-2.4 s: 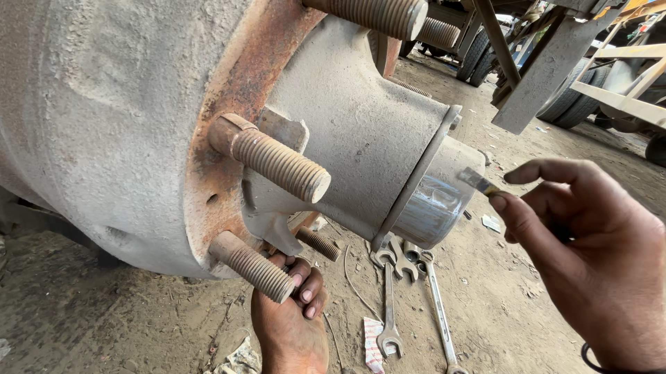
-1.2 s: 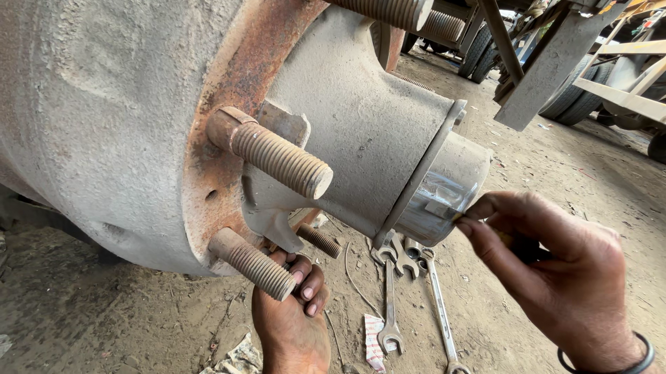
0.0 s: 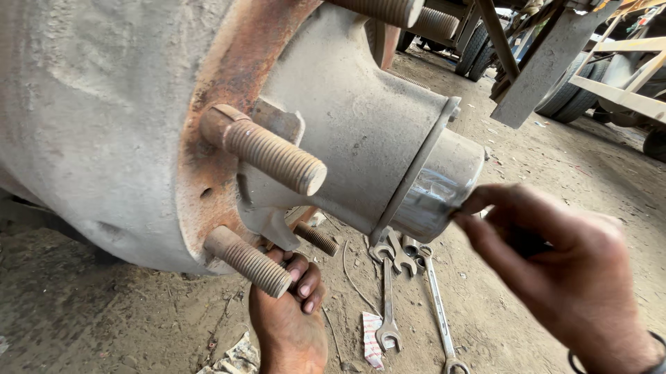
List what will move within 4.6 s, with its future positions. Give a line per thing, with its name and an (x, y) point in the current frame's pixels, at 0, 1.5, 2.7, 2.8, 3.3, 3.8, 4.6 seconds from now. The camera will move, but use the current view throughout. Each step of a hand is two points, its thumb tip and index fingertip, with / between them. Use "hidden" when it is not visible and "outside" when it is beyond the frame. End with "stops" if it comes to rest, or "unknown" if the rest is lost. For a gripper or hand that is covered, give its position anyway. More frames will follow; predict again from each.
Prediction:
thin metal scraper blade with yellow marking: (458, 213) (453, 184) (462, 202) (451, 187) (480, 185) (478, 190) (458, 176)
right hand: (473, 229)/(476, 213) (478, 204)/(493, 193) (475, 215)/(476, 204) (473, 194)/(479, 184) (501, 204)/(505, 192) (494, 203)/(496, 190) (484, 197)/(489, 190)

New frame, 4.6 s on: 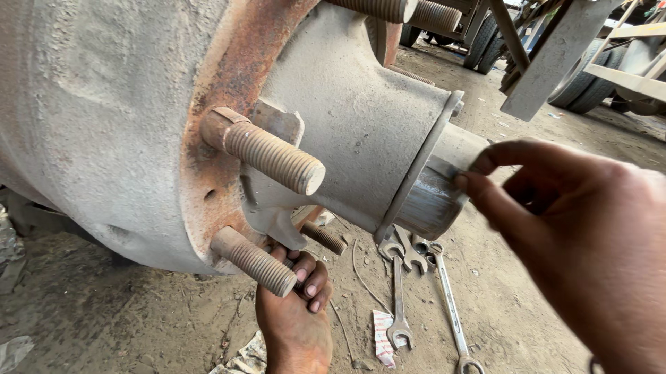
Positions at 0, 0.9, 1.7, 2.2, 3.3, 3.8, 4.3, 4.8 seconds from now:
thin metal scraper blade with yellow marking: (460, 173) (492, 186) (494, 192) (485, 191) (465, 204) (520, 197) stops
left hand: (275, 251)/(291, 256) (287, 246)/(306, 249) (290, 245)/(304, 251) (287, 245)/(309, 243) (288, 243)/(309, 240) (290, 243)/(304, 252) stops
right hand: (487, 194)/(492, 187) (503, 202)/(496, 179) (491, 203)/(490, 183) (494, 203)/(487, 182) (478, 220)/(469, 207) (528, 210)/(545, 200) (523, 209)/(541, 198) (525, 205)/(533, 193)

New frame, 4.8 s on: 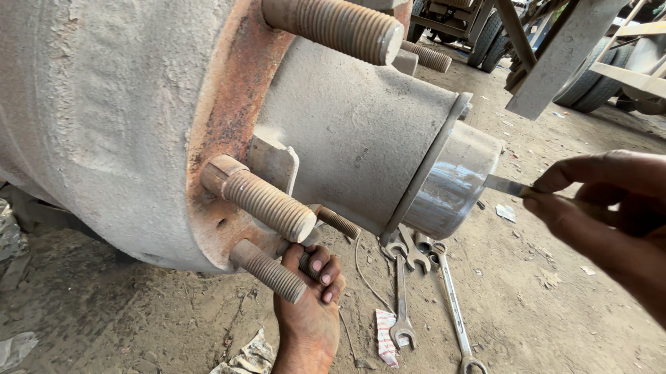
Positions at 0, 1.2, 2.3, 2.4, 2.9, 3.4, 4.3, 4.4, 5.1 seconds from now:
thin metal scraper blade with yellow marking: (526, 192) (475, 181) (482, 202) (466, 199) (530, 185) (515, 182) (493, 179) (511, 184) (482, 171)
left hand: (293, 241)/(312, 250) (293, 244)/(314, 247) (296, 244)/(314, 240) (296, 244)/(313, 244) (297, 243)/(310, 251) (296, 244)/(307, 257) (292, 240)/(312, 255) (287, 244)/(311, 251) (287, 257)/(310, 261)
right hand: (534, 203)/(541, 191) (485, 204)/(484, 181) (490, 215)/(484, 197) (489, 227)/(483, 208) (545, 198)/(546, 187) (523, 190)/(516, 175) (504, 193)/(507, 177) (517, 192)/(517, 175) (507, 200)/(518, 181)

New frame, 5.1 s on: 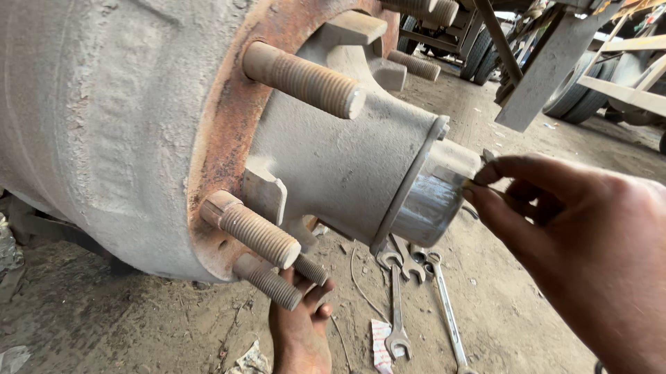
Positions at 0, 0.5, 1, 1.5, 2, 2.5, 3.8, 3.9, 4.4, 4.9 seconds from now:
thin metal scraper blade with yellow marking: (468, 183) (464, 191) (466, 195) (494, 201) (495, 200) (482, 202) (482, 209) (478, 203) (488, 202) (472, 221)
left hand: (282, 268)/(305, 272) (231, 277)/(268, 265) (246, 279)/(283, 269) (260, 266)/(287, 271) (259, 266)/(288, 270) (260, 264)/(281, 277) (260, 263)/(281, 279) (257, 263)/(279, 281) (260, 264)/(281, 279) (262, 265)/(283, 277)
right hand: (492, 210)/(502, 192) (491, 218)/(495, 196) (482, 214)/(483, 199) (493, 212)/(491, 198) (497, 211)/(498, 195) (495, 216)/(496, 205) (493, 224)/(498, 204) (494, 216)/(503, 195) (497, 218)/(494, 200) (490, 241)/(483, 212)

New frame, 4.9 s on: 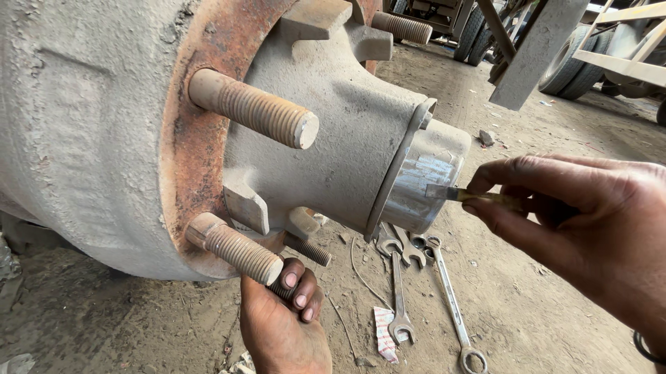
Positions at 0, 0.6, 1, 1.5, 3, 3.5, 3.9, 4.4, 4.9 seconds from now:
thin metal scraper blade with yellow marking: (465, 195) (457, 165) (442, 165) (449, 169) (477, 176) (451, 163) (447, 163) (448, 163) (483, 172)
left hand: (254, 253)/(276, 265) (252, 255)/(280, 269) (254, 256)/(281, 264) (268, 249)/(291, 257) (273, 249)/(297, 256) (271, 246)/(298, 259) (269, 247)/(294, 253) stops
right hand: (484, 215)/(475, 186) (486, 192)/(489, 174) (473, 190)/(474, 178) (484, 195)/(484, 178) (495, 186)/(492, 175) (487, 186)/(488, 173) (479, 187)/(487, 181) (472, 184)/(477, 179) (485, 180)/(494, 176)

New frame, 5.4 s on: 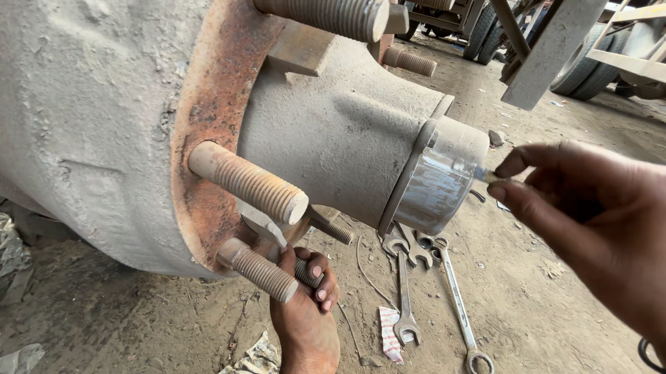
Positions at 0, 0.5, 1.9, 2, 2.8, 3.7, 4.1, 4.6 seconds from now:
thin metal scraper blade with yellow marking: (490, 178) (472, 212) (481, 158) (470, 180) (468, 180) (461, 206) (462, 196) (471, 179)
grey truck wheel hub with drum and rusty studs: (234, 125) (228, 125) (241, 104) (241, 106) (242, 106) (240, 106) (242, 108) (248, 114)
right hand: (510, 197)/(508, 173) (492, 226)/(493, 199) (493, 172)/(479, 214) (480, 196)/(468, 228) (477, 188)/(458, 222) (471, 221)/(460, 264) (468, 216)/(457, 261) (483, 199)/(468, 241)

